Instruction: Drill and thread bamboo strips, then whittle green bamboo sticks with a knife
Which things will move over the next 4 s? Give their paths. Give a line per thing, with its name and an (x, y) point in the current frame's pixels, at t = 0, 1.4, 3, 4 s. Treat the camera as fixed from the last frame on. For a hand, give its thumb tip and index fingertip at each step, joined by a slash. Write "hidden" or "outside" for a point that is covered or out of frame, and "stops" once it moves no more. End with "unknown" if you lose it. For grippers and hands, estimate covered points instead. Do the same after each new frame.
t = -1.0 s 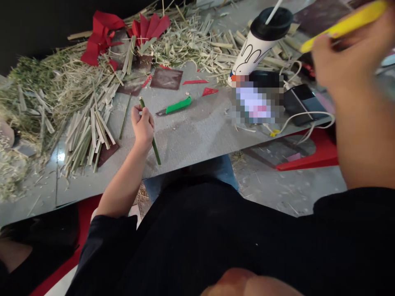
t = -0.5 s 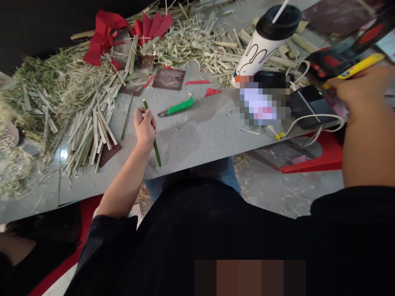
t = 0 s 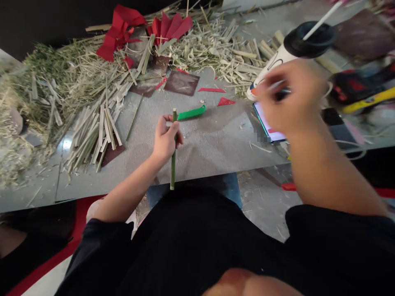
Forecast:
green utility knife: (188, 114) (203, 134) (205, 130) (199, 132)
left hand: (177, 118)/(171, 120) (192, 126)/(181, 132) unknown
right hand: (251, 85)/(250, 79) (187, 133)/(190, 134) (189, 128)/(190, 130) (187, 130)/(190, 130)

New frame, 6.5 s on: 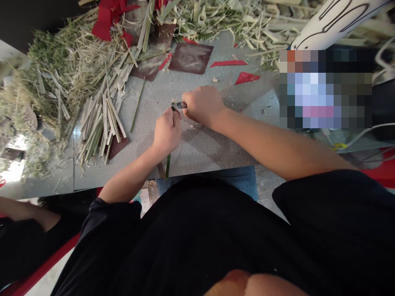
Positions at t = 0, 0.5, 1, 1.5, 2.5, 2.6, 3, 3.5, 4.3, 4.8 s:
green bamboo stick: (170, 140) (176, 150) (168, 138) (182, 153) (169, 138) (181, 153) (170, 137) (171, 138) (169, 104) (174, 89)
green utility knife: (197, 107) (225, 75) (193, 108) (219, 76) (195, 109) (210, 86) (205, 102) (202, 105) (216, 77) (223, 74)
left hand: (175, 111)/(175, 123) (179, 111)/(178, 128) (174, 106)/(173, 122) (188, 117)/(183, 132) (179, 110)/(177, 127) (196, 123)/(189, 137) (179, 101)/(176, 121) (186, 114)/(182, 132) (173, 103)/(184, 100) (125, 83)/(130, 86)
right hand: (186, 103)/(185, 104) (207, 79)/(208, 79) (185, 107)/(183, 108) (199, 81)/(198, 84) (185, 103)/(183, 106) (196, 87)/(196, 92) (190, 101)/(191, 102) (190, 100)/(190, 102) (193, 71)/(202, 80) (200, 69)/(213, 74)

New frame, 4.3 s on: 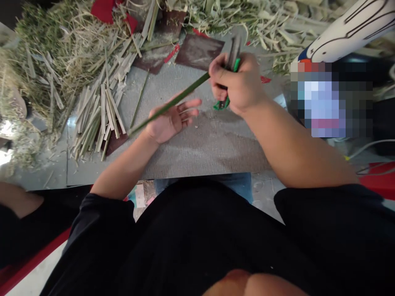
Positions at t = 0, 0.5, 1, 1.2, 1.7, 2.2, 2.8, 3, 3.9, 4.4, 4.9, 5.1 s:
green bamboo stick: (174, 101) (180, 85) (184, 73) (183, 72) (148, 118) (175, 142) (177, 147) (178, 144) (180, 144) (179, 147) stops
green utility knife: (229, 76) (234, 73) (246, 62) (238, 75) (223, 89) (212, 106) (213, 128) (208, 131) (210, 132) (211, 134) stops
left hand: (178, 100)/(191, 98) (127, 74)/(132, 78) (108, 82)/(116, 81) (134, 83)/(141, 78) (129, 73)/(140, 81) (185, 98)/(180, 115) (191, 124)/(186, 123) (196, 126)/(186, 125) (204, 127)/(191, 128) (201, 138)/(193, 130) (201, 139)/(192, 130) (197, 138)/(191, 131)
right hand: (204, 67)/(212, 78) (210, 66)/(223, 73) (224, 50)/(239, 59) (218, 56)/(231, 64) (199, 87)/(210, 83) (201, 85)/(201, 110) (191, 124)/(202, 135) (188, 126)/(202, 141) (187, 124)/(205, 139) (184, 130)/(206, 141) (184, 131)/(207, 140) (183, 131)/(203, 142)

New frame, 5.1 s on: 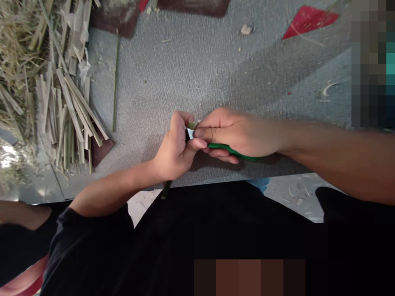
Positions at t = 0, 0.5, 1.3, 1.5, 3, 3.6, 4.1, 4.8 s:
green utility knife: (222, 147) (223, 147) (224, 148) (227, 149) (223, 152) (228, 153) (224, 138) (228, 126)
left hand: (202, 148)/(192, 131) (204, 146)/(192, 130) (202, 147)/(190, 129) (204, 146)/(189, 128) (201, 140)/(191, 127) (202, 142)/(193, 131) (201, 137)/(189, 130) (192, 129)/(190, 128)
right hand: (180, 140)/(210, 152) (182, 141)/(210, 152) (182, 139)/(209, 151) (182, 144)/(213, 153) (185, 137)/(207, 149) (178, 144)/(207, 153) (185, 121)/(212, 136) (191, 97)/(210, 128)

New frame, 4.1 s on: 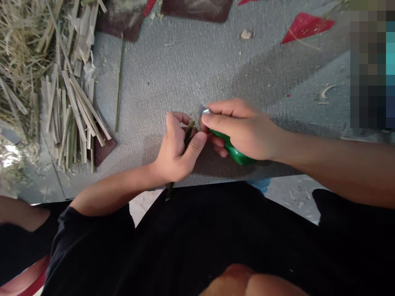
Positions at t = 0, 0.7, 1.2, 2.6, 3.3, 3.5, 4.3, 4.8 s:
green utility knife: (226, 138) (229, 126) (224, 141) (228, 147) (231, 149) (226, 147) (230, 148) (230, 149)
left hand: (203, 137)/(191, 130) (194, 129)/(192, 128) (210, 143)/(194, 128) (212, 155)/(195, 130) (211, 155)/(195, 132) (208, 151)/(196, 131) (213, 156)/(196, 129) (211, 160)/(195, 131)
right hand: (188, 121)/(214, 136) (194, 98)/(212, 128) (190, 133)/(218, 148) (191, 139)/(219, 152) (190, 141)/(217, 154) (188, 137)/(214, 151) (191, 139)/(218, 152) (191, 142)/(218, 154)

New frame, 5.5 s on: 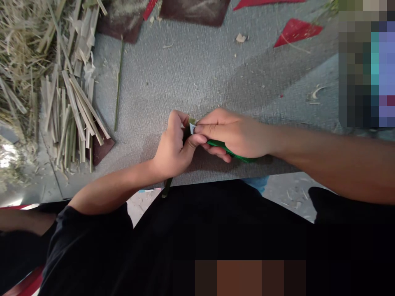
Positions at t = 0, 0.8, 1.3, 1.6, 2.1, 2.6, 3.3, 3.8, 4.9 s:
green utility knife: (221, 146) (224, 146) (223, 145) (225, 147) (224, 146) (222, 127) (223, 129) (226, 139) (223, 142)
left hand: (205, 148)/(188, 130) (206, 151)/(185, 131) (202, 145)/(185, 130) (206, 148)/(185, 132) (205, 143)/(186, 130) (202, 129)/(190, 126) (192, 121)/(178, 119) (200, 127)/(185, 121) (208, 139)/(194, 127)
right hand: (184, 134)/(209, 147) (185, 138)/(209, 147) (185, 132)/(209, 144) (188, 137)/(209, 148) (189, 135)/(208, 147) (179, 124)/(201, 121) (186, 105)/(200, 116) (190, 125)/(204, 142) (183, 131)/(208, 146)

